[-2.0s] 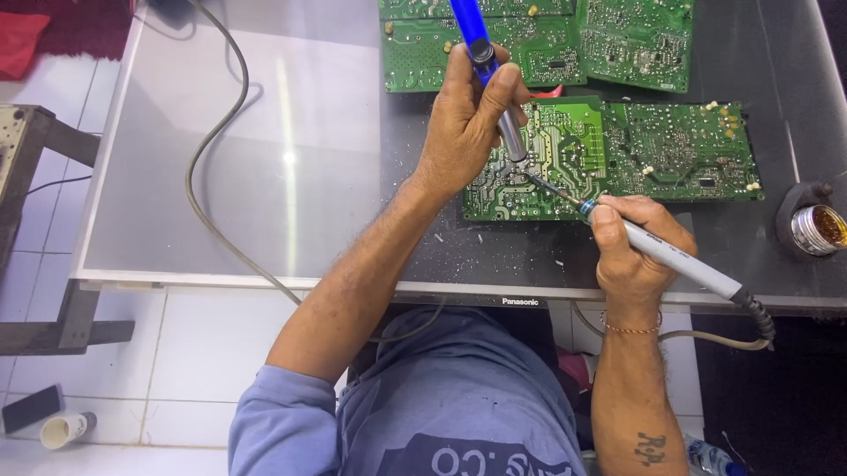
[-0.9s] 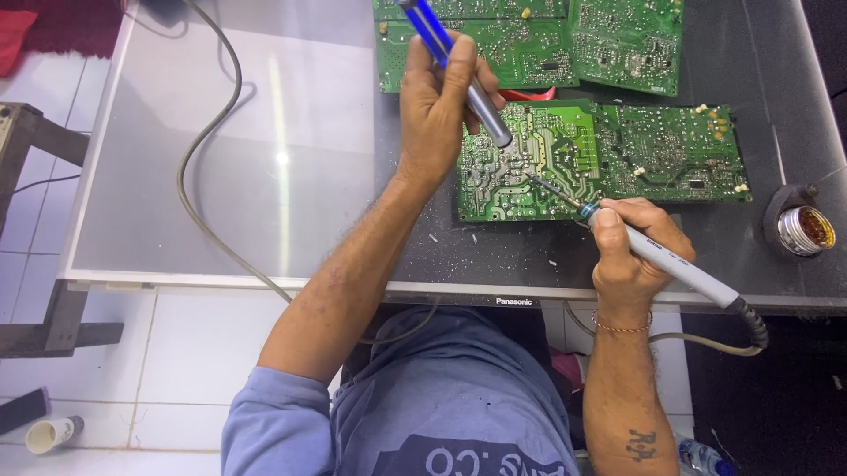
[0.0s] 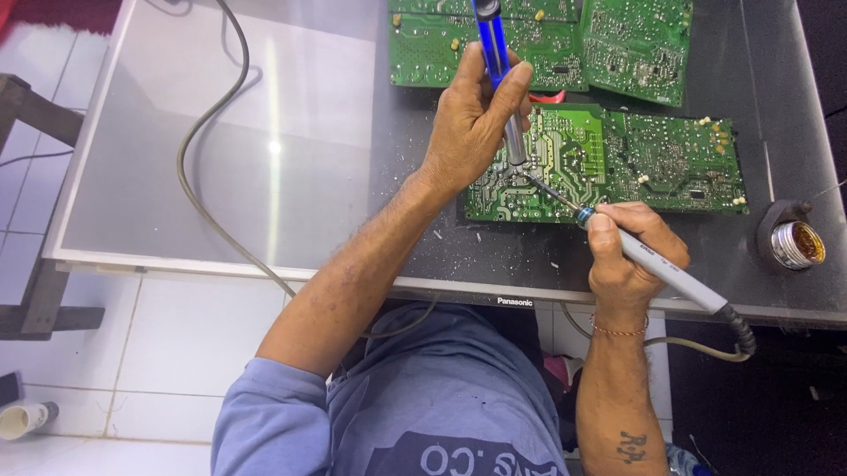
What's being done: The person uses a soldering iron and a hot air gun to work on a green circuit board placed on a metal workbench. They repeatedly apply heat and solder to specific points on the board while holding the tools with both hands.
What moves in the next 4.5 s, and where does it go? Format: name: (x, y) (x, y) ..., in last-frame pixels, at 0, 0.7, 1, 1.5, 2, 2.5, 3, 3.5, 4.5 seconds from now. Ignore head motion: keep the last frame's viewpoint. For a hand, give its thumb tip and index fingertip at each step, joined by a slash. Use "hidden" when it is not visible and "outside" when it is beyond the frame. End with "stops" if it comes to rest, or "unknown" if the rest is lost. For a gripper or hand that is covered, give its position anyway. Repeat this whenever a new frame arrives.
blue and silver desoldering pump: (502, 79) (500, 84) (501, 85) (500, 86) (500, 88) (500, 89) (500, 87) (495, 84) (462, 56)
grey soldering iron: (635, 250) (631, 257) (637, 252) (633, 255) (632, 257) (632, 257) (621, 262) (625, 262) (631, 256)
left hand: (522, 75)/(520, 76) (521, 76)/(520, 76) (522, 75)/(520, 75) (521, 78)/(519, 77) (520, 78)/(519, 77) (519, 77)/(519, 77) (519, 77)/(518, 75) (512, 72)/(514, 70) outside/(478, 65)

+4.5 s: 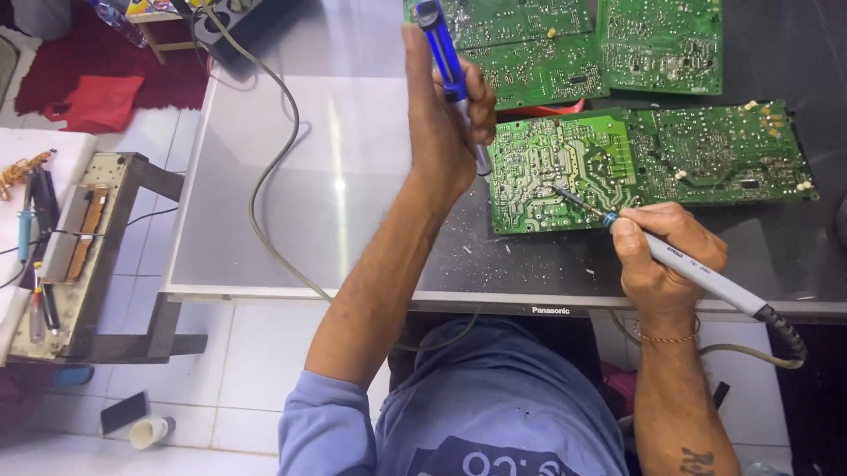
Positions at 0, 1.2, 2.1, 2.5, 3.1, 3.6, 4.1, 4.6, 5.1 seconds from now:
blue and silver desoldering pump: (457, 91) (502, 113) (513, 123) (514, 124) (480, 111) (494, 123) stops
left hand: (417, 39)/(474, 95) (507, 95)/(511, 80) (519, 108)/(523, 91) (522, 110)/(525, 106) (471, 86)/(474, 72) (504, 100)/(508, 77) (502, 99)/(509, 84) (503, 99)/(511, 83) (504, 99)/(502, 66)
right hand: (627, 217)/(625, 217) (629, 220)/(624, 216) (627, 219)/(625, 215) (630, 219)/(626, 215) (633, 223)/(635, 217) (628, 218)/(632, 216) (636, 220)/(642, 223) (630, 221)/(637, 224) (629, 220)/(631, 223)

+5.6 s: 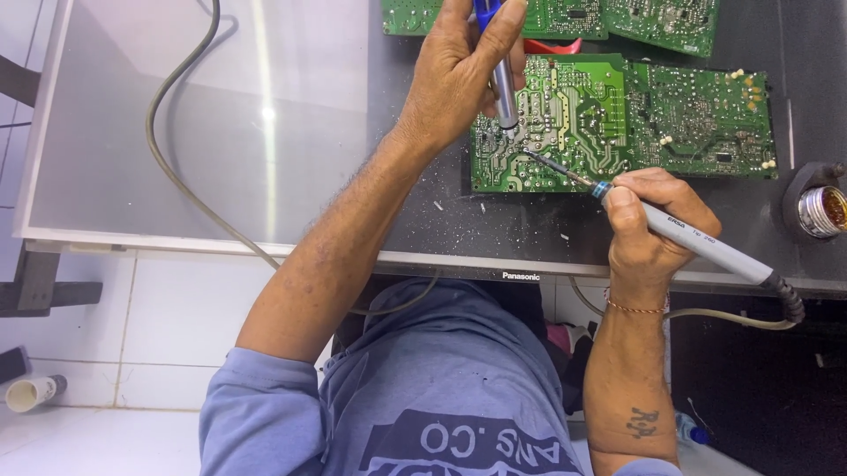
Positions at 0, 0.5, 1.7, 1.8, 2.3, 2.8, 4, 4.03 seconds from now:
right hand: (619, 189)/(623, 191) (620, 189)/(624, 191) (632, 175)/(637, 194) (630, 173)/(637, 195) (612, 187)/(623, 190) (612, 184)/(624, 193) (618, 180)/(624, 188) (620, 180)/(625, 190)

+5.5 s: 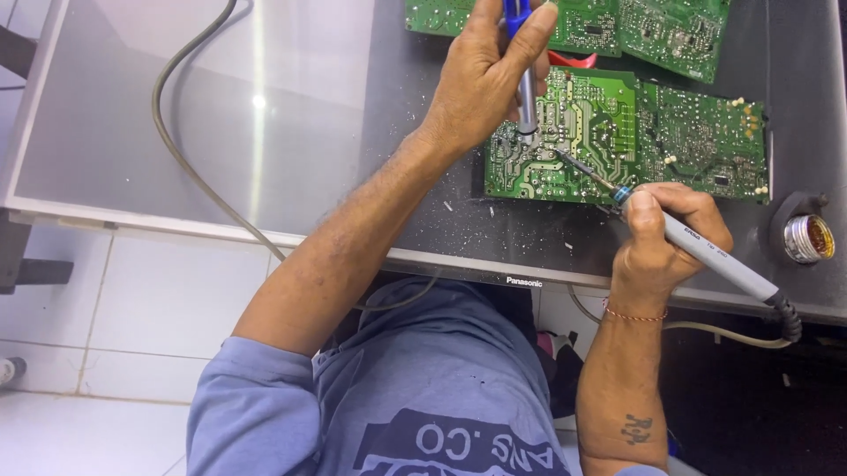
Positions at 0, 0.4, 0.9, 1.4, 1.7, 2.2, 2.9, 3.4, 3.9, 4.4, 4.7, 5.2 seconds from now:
left hand: (545, 23)/outside (546, 25)/outside (543, 24)/outside (545, 20)/(544, 4) (541, 23)/outside (542, 20)/outside (545, 19)/(544, 10) (547, 19)/(544, 15) (549, 17)/(544, 15) (527, 7)/(524, 4) (527, 13)/outside (526, 17)/outside
right hand: (641, 198)/(647, 204) (642, 195)/(650, 202) (636, 193)/(641, 200) (636, 193)/(642, 200) (634, 193)/(640, 198) stops

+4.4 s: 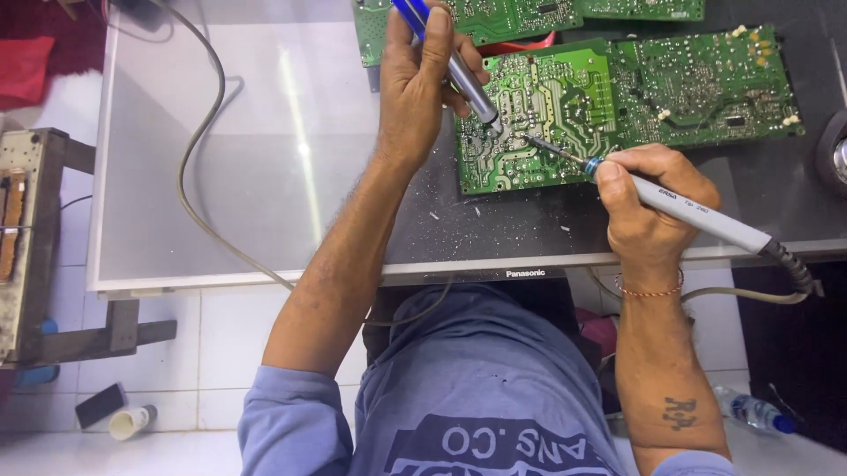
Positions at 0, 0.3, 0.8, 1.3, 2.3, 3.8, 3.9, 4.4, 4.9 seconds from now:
blue and silver desoldering pump: (446, 53) (449, 55) (450, 58) (452, 59) (462, 76) (487, 89) stops
grey soldering iron: (658, 197) (660, 198) (664, 199) (660, 201) (698, 206) (682, 202) (682, 202) (681, 202) (686, 199)
left hand: (439, 23)/(444, 17) (440, 27)/(445, 6) (443, 31)/(447, 3) (446, 32)/(450, 3) (458, 55)/(477, 60) (491, 79)/(499, 74) (488, 80)/(499, 77) (482, 75)/(503, 88) (472, 72)/(496, 82)
right hand: (610, 161)/(614, 161) (612, 162)/(615, 160) (616, 165)/(618, 163) (612, 165)/(614, 163) (660, 171)/(667, 164) (634, 167)/(643, 172) (635, 169)/(643, 173) (630, 167)/(641, 173) (640, 164)/(647, 171)

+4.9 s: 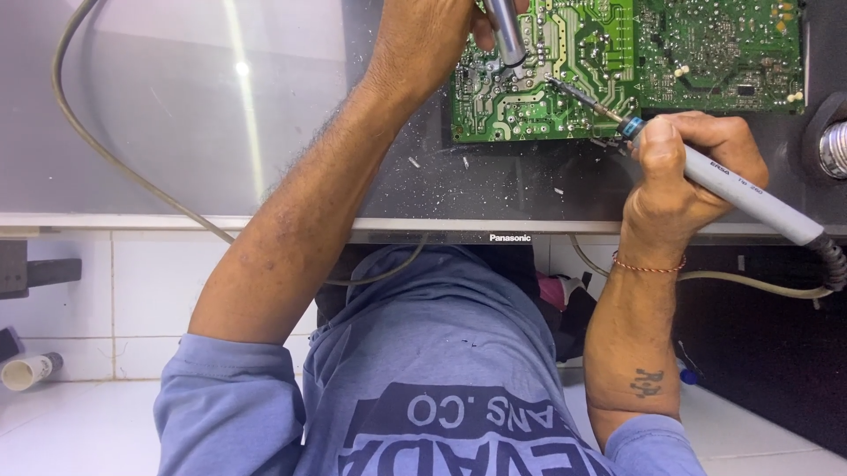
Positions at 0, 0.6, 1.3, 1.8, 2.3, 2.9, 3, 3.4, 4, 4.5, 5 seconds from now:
grey soldering iron: (703, 171) (704, 171) (699, 174) (693, 177) (696, 177) (696, 178) (697, 178) (697, 177) (696, 177) (689, 179) (683, 179)
left hand: outside outside/(510, 4) (430, 46)/(453, 57) outside/(503, 7) outside outside outside outside outside outside outside
right hand: (660, 125)/(665, 135) (661, 124)/(667, 137) (655, 129)/(663, 139) (654, 132)/(662, 139) (655, 129)/(661, 141) (656, 130)/(662, 145) (658, 129)/(663, 146) (656, 130)/(662, 146) (656, 128)/(661, 144) (651, 132)/(658, 147) (645, 133)/(652, 145)

